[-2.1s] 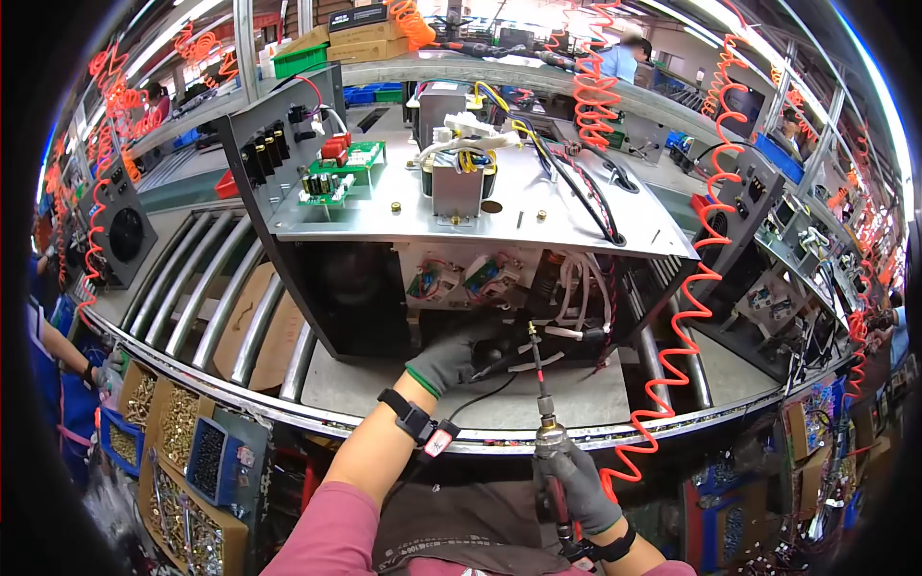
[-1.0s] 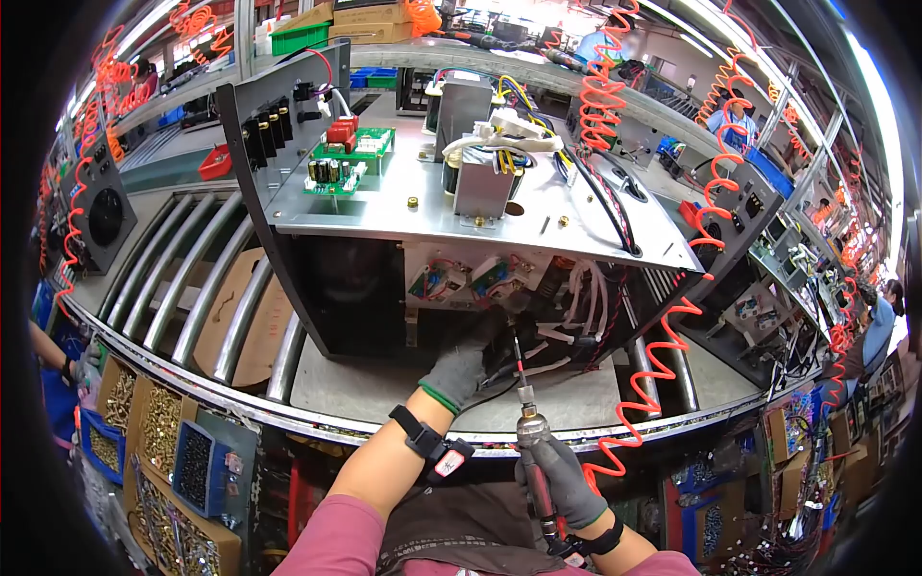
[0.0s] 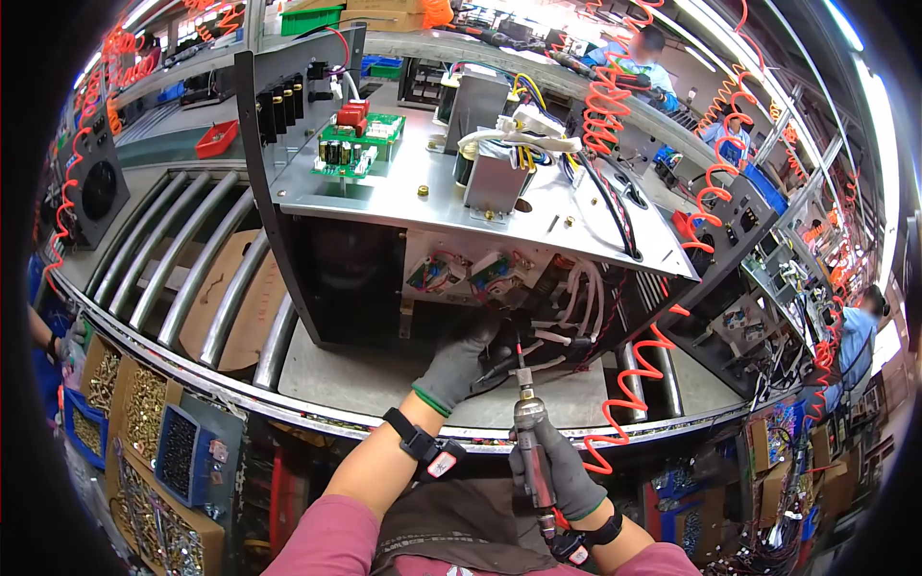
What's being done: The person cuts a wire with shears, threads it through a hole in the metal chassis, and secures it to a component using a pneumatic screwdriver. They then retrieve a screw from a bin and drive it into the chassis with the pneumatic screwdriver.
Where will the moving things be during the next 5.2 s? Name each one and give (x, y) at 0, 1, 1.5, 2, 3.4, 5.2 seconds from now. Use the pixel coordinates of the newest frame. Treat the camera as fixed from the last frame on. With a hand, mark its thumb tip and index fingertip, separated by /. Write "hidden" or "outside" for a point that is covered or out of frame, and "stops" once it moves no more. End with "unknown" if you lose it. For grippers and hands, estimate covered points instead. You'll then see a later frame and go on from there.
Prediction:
pneumatic screwdriver: (530, 429) (523, 427) (515, 414) (518, 415) (497, 405) (465, 458)
thick black cable: (511, 336) (516, 319) (519, 314) (521, 312) (523, 311) hidden
left hand: (500, 327)/(503, 322) (504, 317)/(508, 306) (500, 315)/(506, 311) (505, 315)/(505, 310) (512, 309)/(511, 304) (408, 378)/(416, 372)
right hand: (541, 420)/(513, 439) (540, 414)/(502, 440) (532, 399)/(495, 423) (536, 399)/(498, 421) (499, 399)/(469, 415) (471, 478)/(467, 478)

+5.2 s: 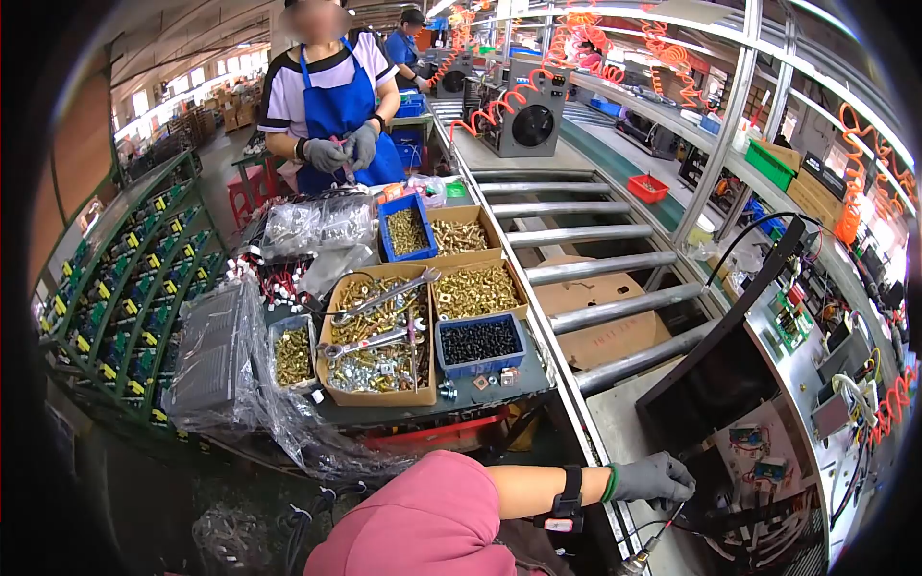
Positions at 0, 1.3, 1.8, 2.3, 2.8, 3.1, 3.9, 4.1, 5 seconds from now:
pneumatic screwdriver: (634, 564) outside outside outside outside outside outside outside outside
small brass screw: (683, 501) (712, 552) (715, 550) (720, 551) (720, 535) (724, 549) (719, 517) (719, 517) (732, 514)
left hand: (687, 490)/(687, 491) (695, 510)/(704, 501) (757, 469)/(765, 458) (698, 478)/(708, 460) (736, 482)/(736, 463) (720, 469)/(724, 459) (730, 455)/(730, 454) (725, 459)/(725, 450) (717, 443)/(715, 437)
right hand: outside/(613, 575) outside outside outside outside outside outside outside outside

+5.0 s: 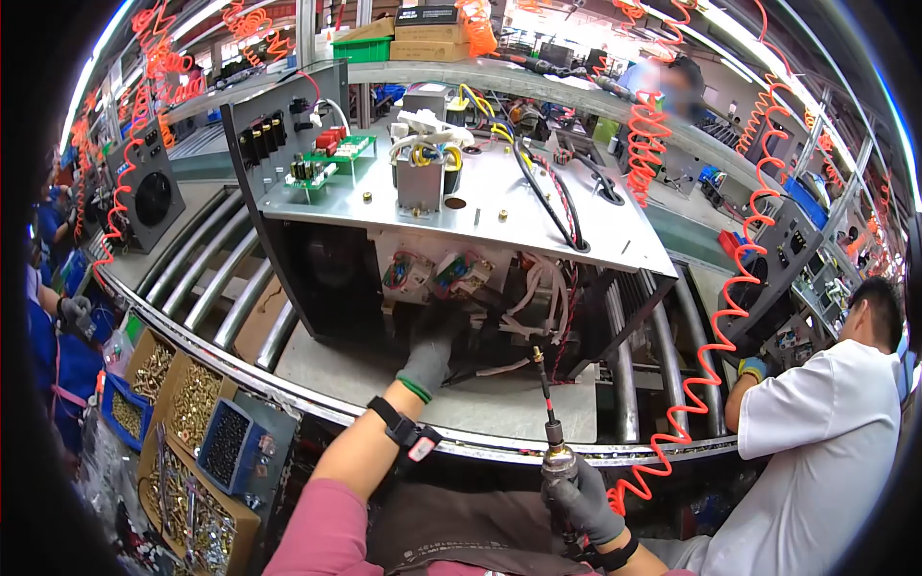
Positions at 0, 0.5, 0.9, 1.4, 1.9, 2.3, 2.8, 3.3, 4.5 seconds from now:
pneumatic screwdriver: (560, 474) (563, 464) (565, 467) (555, 456) (556, 454) (543, 470) (516, 480) (469, 462) (482, 450)
small brass screw: (536, 351) (544, 341) (549, 344) (532, 334) (532, 329) (509, 353) (465, 370) (406, 351) (439, 331)
left hand: (460, 311)/(459, 305) (448, 326)/(452, 308) (451, 322)/(443, 301) (400, 310)/(406, 296) (396, 292)/(397, 284) (368, 365)/(352, 349) (390, 373)/(374, 361) (388, 341)/(406, 349) (398, 279)/(401, 297)
right hand: (548, 485)/(545, 464) (552, 469)/(551, 461) (553, 472)/(554, 464) (548, 461)/(545, 453) (546, 456)/(546, 451) (535, 480)/(534, 467) (505, 487)/(507, 481) (458, 475)/(461, 464) (472, 462)/(472, 457)

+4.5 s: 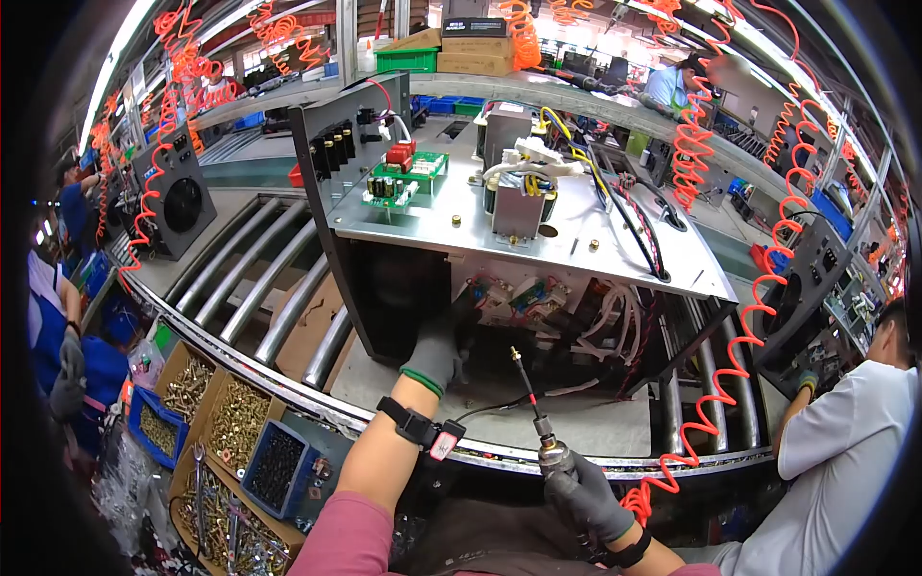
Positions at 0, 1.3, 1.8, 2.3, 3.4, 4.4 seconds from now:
pneumatic screwdriver: (556, 465) (530, 456) (520, 445) (517, 433) (515, 411) (510, 403)
small brass screw: (514, 351) (482, 347) (483, 338) hidden hidden hidden
left hand: (469, 298)/(471, 316) (449, 320)/(452, 332) (465, 327)/(459, 337) (477, 324)/(476, 337) (478, 305)/(478, 297) (489, 309)/(448, 274)
right hand: (548, 478)/(544, 472) (525, 466)/(519, 466) (518, 447)/(512, 463) (520, 428)/(504, 452) (529, 400)/(499, 431) (513, 396)/(495, 424)

